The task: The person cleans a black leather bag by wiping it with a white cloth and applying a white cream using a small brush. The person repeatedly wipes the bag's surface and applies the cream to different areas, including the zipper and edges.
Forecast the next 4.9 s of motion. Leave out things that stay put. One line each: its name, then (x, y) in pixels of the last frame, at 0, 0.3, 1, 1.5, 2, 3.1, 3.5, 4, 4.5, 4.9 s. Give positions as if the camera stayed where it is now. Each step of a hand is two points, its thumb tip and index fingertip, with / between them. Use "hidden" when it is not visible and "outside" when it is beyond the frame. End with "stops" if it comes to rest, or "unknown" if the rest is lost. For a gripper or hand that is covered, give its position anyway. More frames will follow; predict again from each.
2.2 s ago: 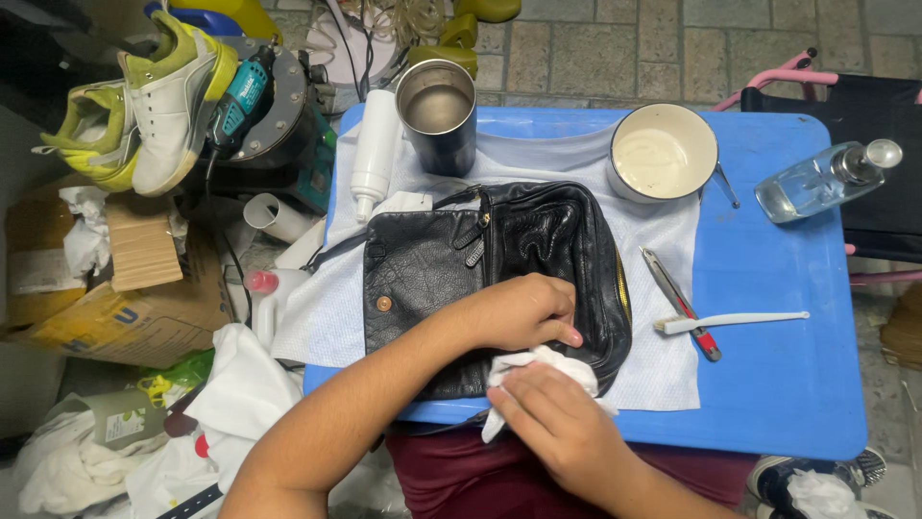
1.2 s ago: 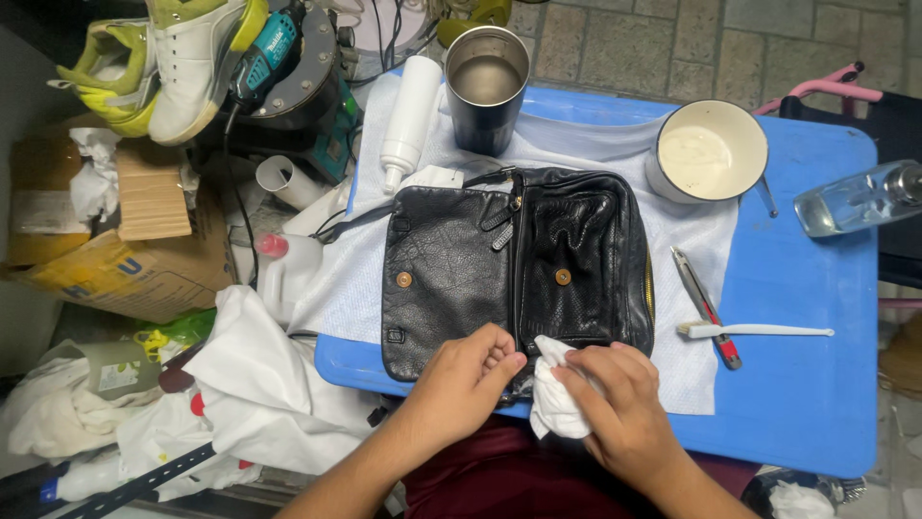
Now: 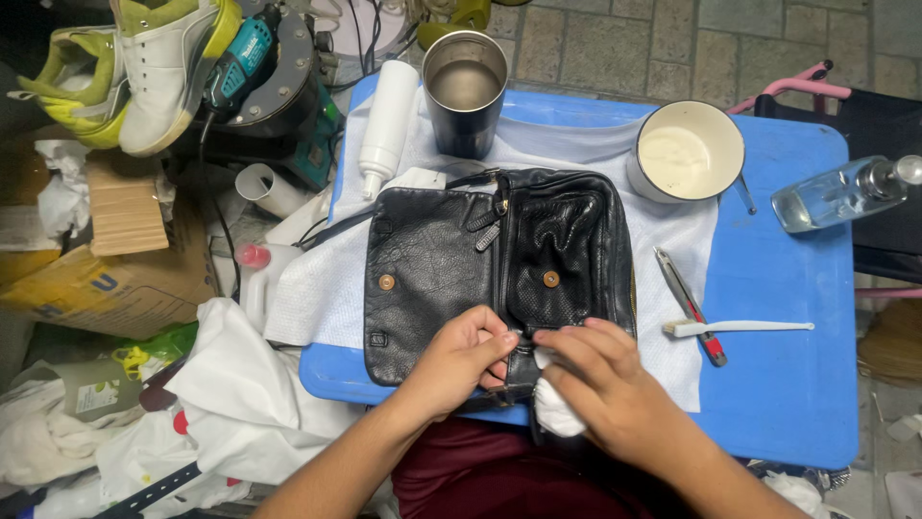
white wiping cloth: (558, 399) (511, 412) (626, 377) (650, 392) (595, 368) (615, 367) (583, 365) (559, 378) (714, 361) (706, 347)
left hand: (511, 332)/(507, 342) (505, 334)/(502, 341) (544, 384)/(503, 329) (564, 375)/(555, 334) (560, 318)/(567, 314) (534, 298)/(555, 312) (541, 305)/(560, 320) (533, 315)/(547, 312) (617, 394)/(611, 320) (578, 401)/(615, 342)
right hand: (566, 396)/(547, 367) (510, 422)/(496, 392) (603, 407)/(592, 376) (633, 395)/(664, 369) (582, 390)/(586, 353) (602, 391)/(603, 347) (576, 388)/(578, 347) (538, 415)/(554, 389) (724, 382)/(710, 348) (698, 332)/(717, 352)

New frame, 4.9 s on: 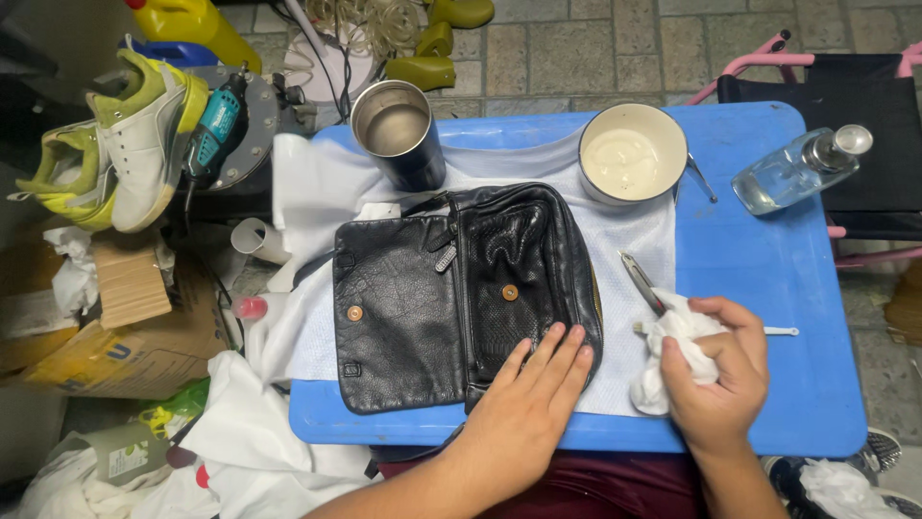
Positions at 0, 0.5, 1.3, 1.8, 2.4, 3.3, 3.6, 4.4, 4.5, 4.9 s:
black leather bag: (467, 297) (477, 306) (481, 296) (474, 305) (493, 274) (463, 318) stops
white wiping cloth: (673, 353) (769, 365) (741, 285) (646, 341) (632, 392) (591, 330) (561, 343) (667, 305) (604, 372) (589, 404)
small white brush: (772, 332) (772, 332) (714, 271) stops
left hand: (552, 417)/(580, 356) (530, 270)/(504, 209) (543, 237)/(536, 215) (497, 278)/(451, 265) (508, 304)/(490, 285) (515, 256)/(516, 254) (515, 259)/(504, 239) (522, 272)/(497, 236) stops
right hand: (664, 338)/(684, 357) (757, 337)/(790, 323) (720, 289)/(734, 269) (615, 323)/(617, 292) (599, 363)/(595, 312) (566, 332)/(568, 264) (534, 345)/(534, 299) (691, 383)/(723, 362) (628, 402)/(644, 387) (612, 457)/(609, 427)

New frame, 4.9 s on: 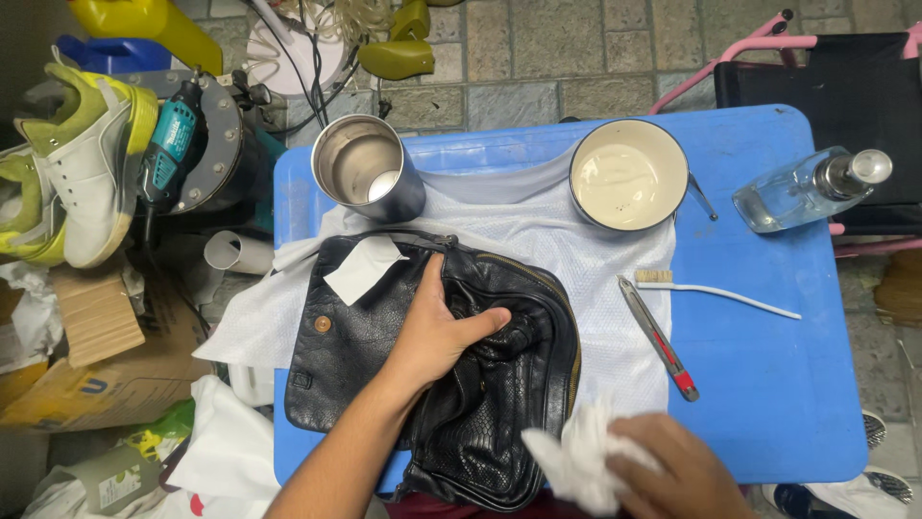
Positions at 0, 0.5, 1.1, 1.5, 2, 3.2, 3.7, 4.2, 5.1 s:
white wiping cloth: (588, 457) (569, 501) (563, 493) (577, 499) stops
small white brush: (717, 291) (717, 291) (717, 291) (734, 288) (717, 220) (524, 273) (508, 262) (552, 276) (558, 286)
left hand: (506, 312)/(477, 254) (515, 310)/(483, 253) (525, 310)/(450, 278) (540, 340)/(544, 289) (530, 335)/(533, 306) (497, 366)/(519, 331) (485, 367)/(520, 333) (496, 366)/(524, 334) (480, 317)/(450, 279)
right hand: (613, 485)/(609, 456) (582, 504)/(572, 467) outside/(595, 487) (740, 312)/(745, 282) (732, 239)/(739, 211) (539, 281)/(543, 264) (528, 280)/(527, 268) (566, 292)/(556, 270) (565, 324)/(559, 296)

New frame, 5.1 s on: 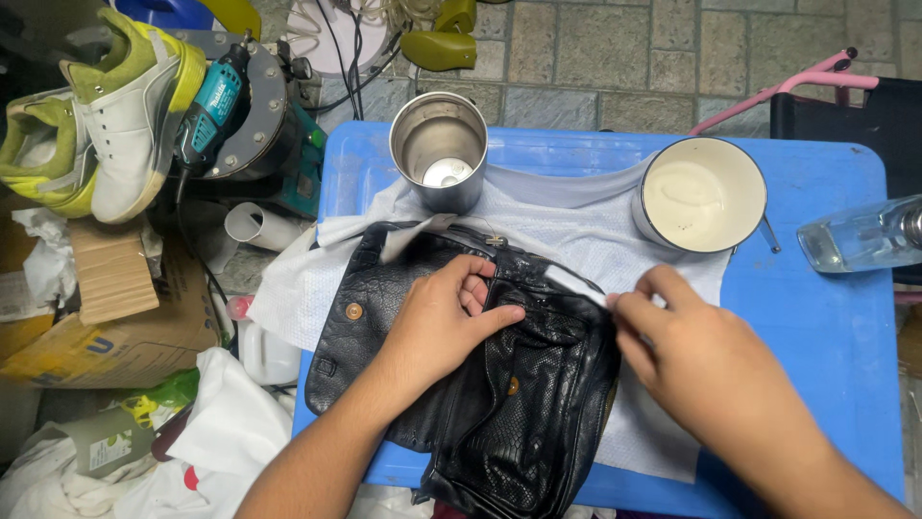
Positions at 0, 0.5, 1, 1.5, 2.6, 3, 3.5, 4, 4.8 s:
small white brush: (599, 297) (574, 306) (627, 299) (605, 294) (652, 330) (676, 352) (568, 293) (587, 307) (624, 296)
left hand: (519, 320)/(489, 278) (517, 319)/(499, 276) (522, 330)/(525, 290) (563, 345)/(570, 322) (552, 343)/(556, 329) (551, 345)/(553, 335) (544, 345)/(549, 332) (546, 344)/(549, 329) (543, 356)/(546, 338)
right hand: (611, 336)/(606, 307) (585, 342)/(586, 315) (643, 321)/(639, 300) (620, 320)/(613, 297) (662, 360)/(660, 338) (679, 381)/(679, 351) (575, 317)/(579, 300) (601, 344)/(599, 318) (638, 319)/(626, 297)

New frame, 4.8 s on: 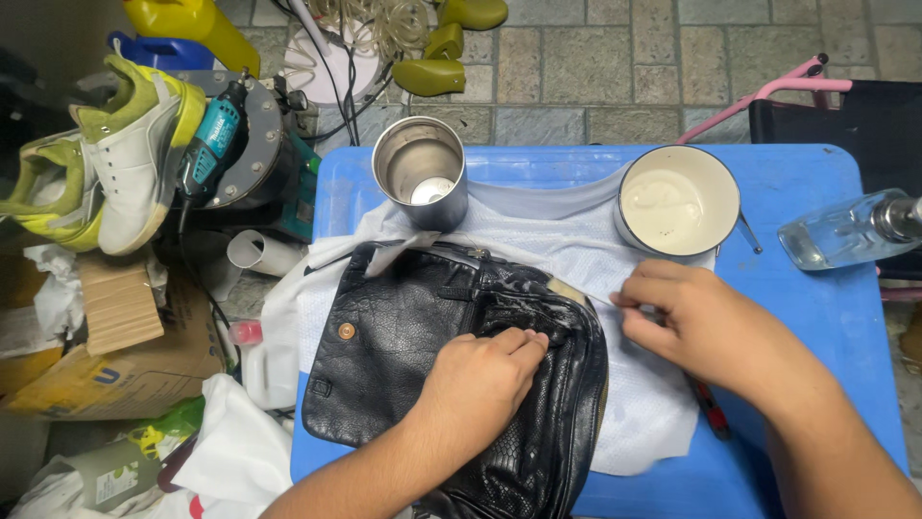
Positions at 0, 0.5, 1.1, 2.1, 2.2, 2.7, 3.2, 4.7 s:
small white brush: (608, 301) (598, 295) (596, 301) (642, 349) (638, 348) (615, 370) (611, 416) (522, 301)
left hand: (535, 364)/(538, 347) (538, 369)/(540, 352) (539, 373)/(545, 349) (540, 332)/(543, 312) (538, 330)/(540, 310) (530, 327)/(531, 310) (527, 327)/(526, 311) (493, 331)/(469, 311)
right hand: (627, 323)/(615, 303) (621, 324)/(607, 290) (625, 324)/(616, 295) (657, 380)/(655, 355) (651, 379)/(639, 351) (632, 381)/(623, 365) (625, 414)/(619, 402) (559, 316)/(543, 290)

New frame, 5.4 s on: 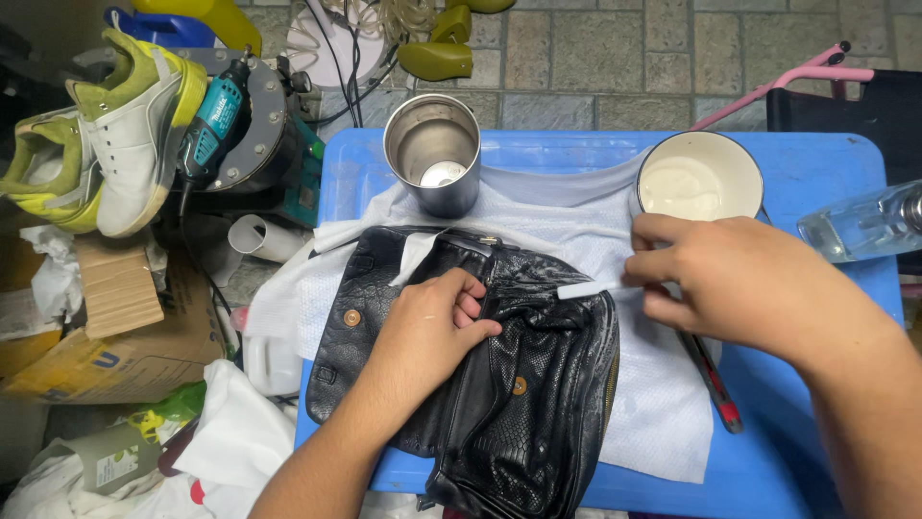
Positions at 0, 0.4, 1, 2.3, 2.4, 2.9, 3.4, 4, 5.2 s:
white wiping cloth: (599, 518) (599, 518) (599, 518) (599, 518) outside (672, 349) (635, 406) (614, 315) (514, 262)
small white brush: (612, 284) (564, 257) (639, 298) (782, 369) (782, 369) (782, 369) (782, 369) (782, 369) hidden
left hand: (497, 329)/(476, 295) (500, 333)/(483, 302) (497, 325)/(482, 300) (568, 313)/(563, 297) (563, 310)/(559, 295) (562, 315)/(560, 294) (557, 306)/(557, 288) (550, 311)/(550, 292) (495, 309)/(477, 278)
right hand: (641, 302)/(628, 273) (585, 284)/(573, 263) (653, 326)/(645, 302) (614, 511)/(612, 494) outside (644, 358)/(669, 319) (597, 462)/(585, 421) (612, 333)/(617, 316) (552, 279)/(537, 251)

